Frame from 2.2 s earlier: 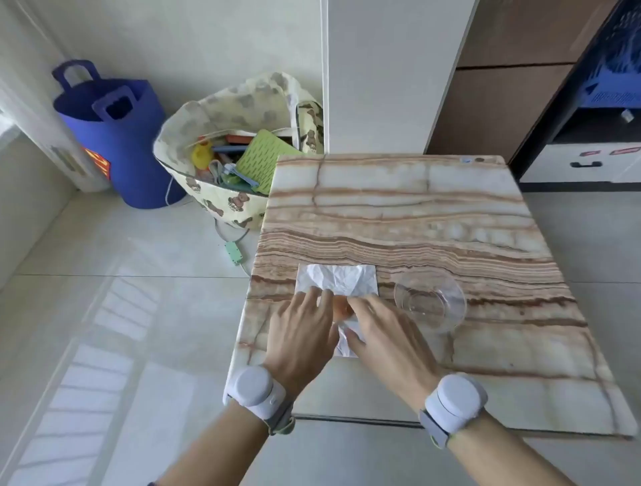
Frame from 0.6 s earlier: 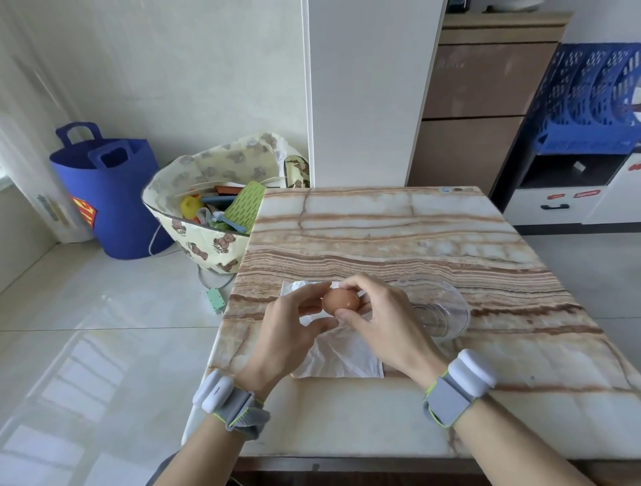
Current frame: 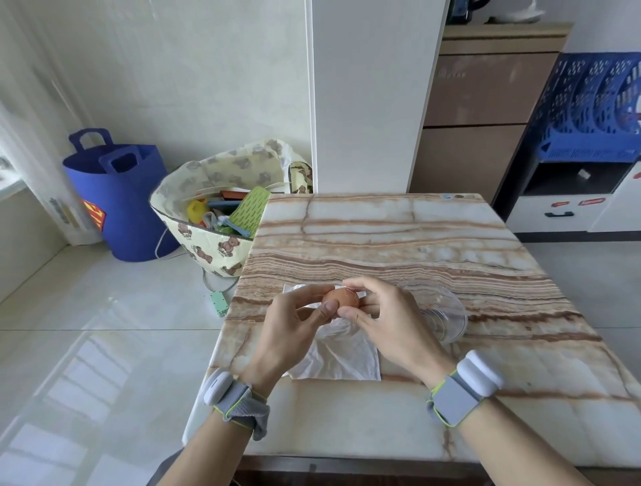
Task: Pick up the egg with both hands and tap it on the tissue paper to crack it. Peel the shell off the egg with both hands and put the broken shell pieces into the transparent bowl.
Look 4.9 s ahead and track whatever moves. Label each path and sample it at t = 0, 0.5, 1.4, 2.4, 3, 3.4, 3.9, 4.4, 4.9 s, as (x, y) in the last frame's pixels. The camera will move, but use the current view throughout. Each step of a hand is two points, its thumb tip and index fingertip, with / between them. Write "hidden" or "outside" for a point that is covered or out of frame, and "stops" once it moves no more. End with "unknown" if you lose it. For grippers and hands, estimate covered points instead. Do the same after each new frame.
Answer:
brown boiled egg: (342, 301) (342, 303) (420, 292) (413, 298) (412, 295) (417, 301) (426, 299) (427, 295) (408, 292)
left hand: (336, 302)/(333, 289) (337, 308)/(333, 290) (416, 294)/(411, 276) (407, 304)/(409, 283) (409, 302)/(406, 281) (415, 308)/(410, 283) (404, 305)/(403, 296) (437, 316)/(414, 277) (405, 293)/(402, 274)
right hand: (338, 311)/(341, 283) (340, 315)/(343, 293) (418, 305)/(425, 279) (439, 306)/(431, 299) (410, 300)/(413, 278) (414, 307)/(416, 288) (422, 310)/(429, 287) (417, 311)/(432, 283) (422, 311)/(425, 286)

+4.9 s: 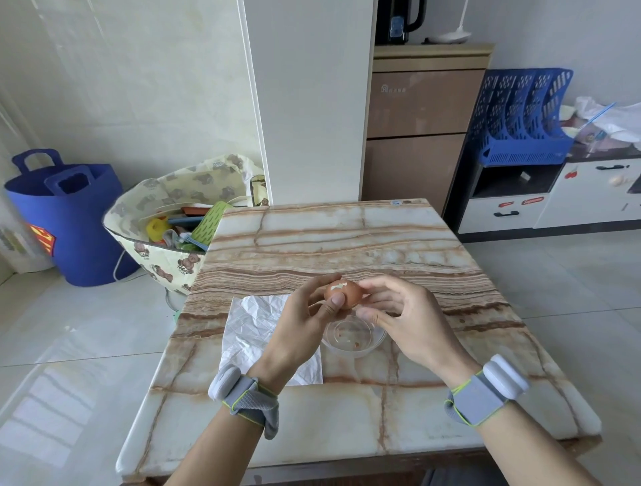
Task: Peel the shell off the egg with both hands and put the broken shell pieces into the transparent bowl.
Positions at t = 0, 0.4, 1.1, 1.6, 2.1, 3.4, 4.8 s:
left hand: (340, 296)/(339, 278) (341, 291)/(342, 285) (351, 310)/(340, 295) (348, 309)/(341, 292) (351, 311)/(342, 284) (348, 308)/(340, 278) (350, 307)/(345, 290)
right hand: (356, 313)/(357, 288) (356, 304)/(362, 291) (366, 297)/(364, 302) (367, 303)/(365, 306) (363, 294)/(358, 299) (367, 297)/(361, 299) (368, 294)/(370, 300)

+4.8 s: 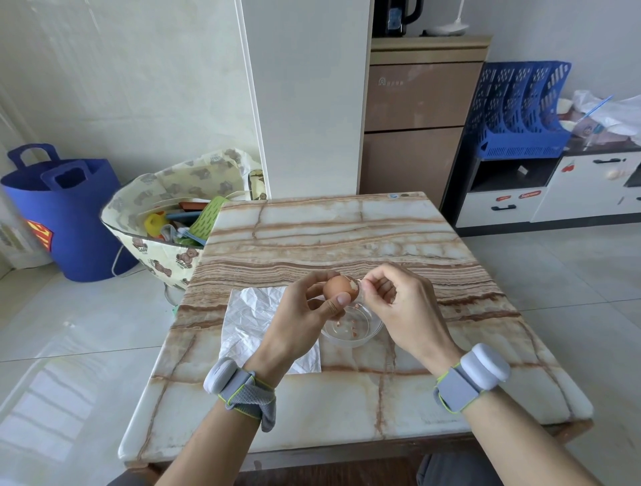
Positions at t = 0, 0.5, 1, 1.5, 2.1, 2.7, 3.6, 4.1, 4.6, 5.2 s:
left hand: (347, 296)/(342, 281) (343, 299)/(335, 278) (350, 305)/(336, 278) (351, 307)/(338, 279) (347, 303)/(336, 270) (350, 306)/(338, 271) (346, 309)/(338, 275) (351, 314)/(334, 281) (352, 309)/(340, 277) (356, 310)/(337, 284)
right hand: (365, 284)/(367, 290) (360, 287)/(355, 289) (358, 290)/(354, 289) (364, 291)/(363, 297) (360, 289)/(354, 288) (359, 290)/(358, 293) (360, 291)/(367, 299) (344, 298)/(350, 288) (352, 301)/(351, 284) (355, 291)/(353, 285)

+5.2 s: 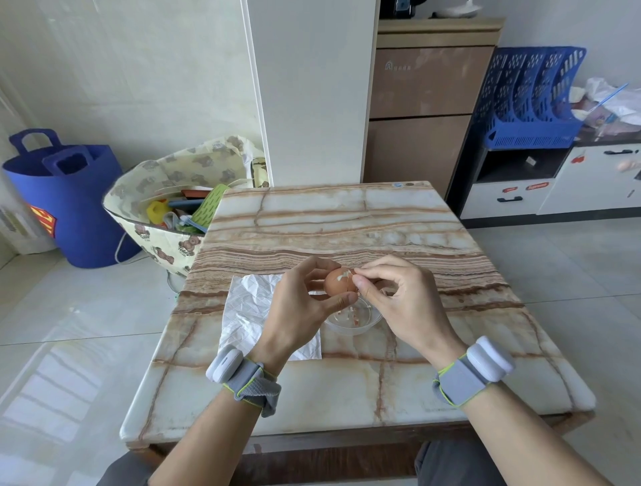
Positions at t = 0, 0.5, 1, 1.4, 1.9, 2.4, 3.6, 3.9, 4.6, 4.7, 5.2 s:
right hand: (358, 279)/(355, 273) (365, 277)/(364, 285) (367, 279)/(366, 282) (358, 282)/(354, 273) (354, 284)/(351, 282) (364, 280)/(360, 281) (361, 283)/(359, 285) (362, 282)/(361, 287) (362, 278)/(362, 282) (362, 277)/(364, 281) (376, 275)/(382, 293)

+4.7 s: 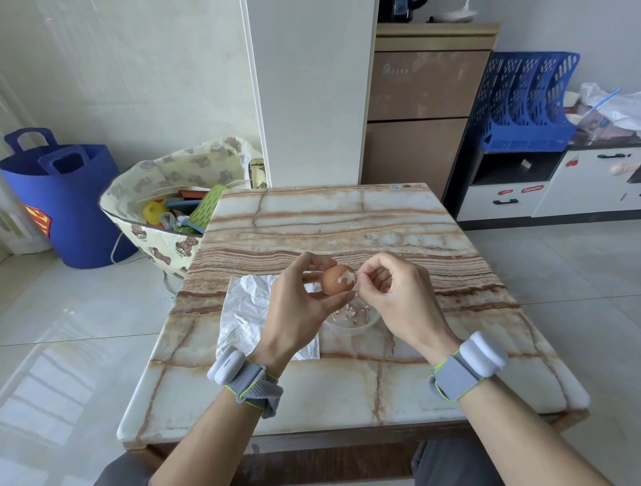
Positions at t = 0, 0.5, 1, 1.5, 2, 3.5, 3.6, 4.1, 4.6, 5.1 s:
left hand: (356, 293)/(335, 268) (354, 293)/(333, 267) (353, 294)/(333, 269) (355, 292)/(332, 269) (354, 291)/(332, 269) (333, 279)/(327, 255) (335, 279)/(329, 255) (334, 281)/(330, 254) (343, 279)/(340, 256) (357, 295)/(339, 261)
right hand: (360, 278)/(362, 282) (374, 276)/(380, 294) (359, 282)/(356, 278) (356, 273)/(354, 286) (361, 272)/(363, 284) (357, 278)/(359, 292) (359, 274)/(368, 296) (359, 269)/(354, 273) (353, 270)/(353, 275) (355, 274)/(355, 281)

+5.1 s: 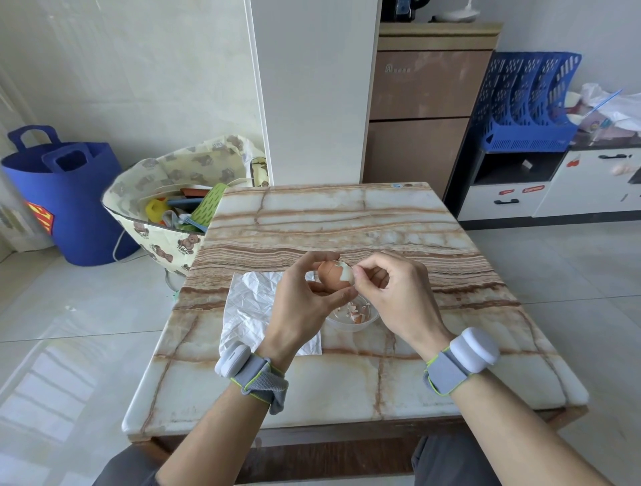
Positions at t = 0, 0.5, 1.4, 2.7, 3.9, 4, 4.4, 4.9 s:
right hand: (357, 270)/(357, 278) (359, 266)/(360, 273) (359, 275)/(360, 283) (378, 280)/(358, 278) (353, 272)/(350, 272) (354, 270)/(352, 272) (358, 267)/(360, 271) (362, 265)/(364, 270)

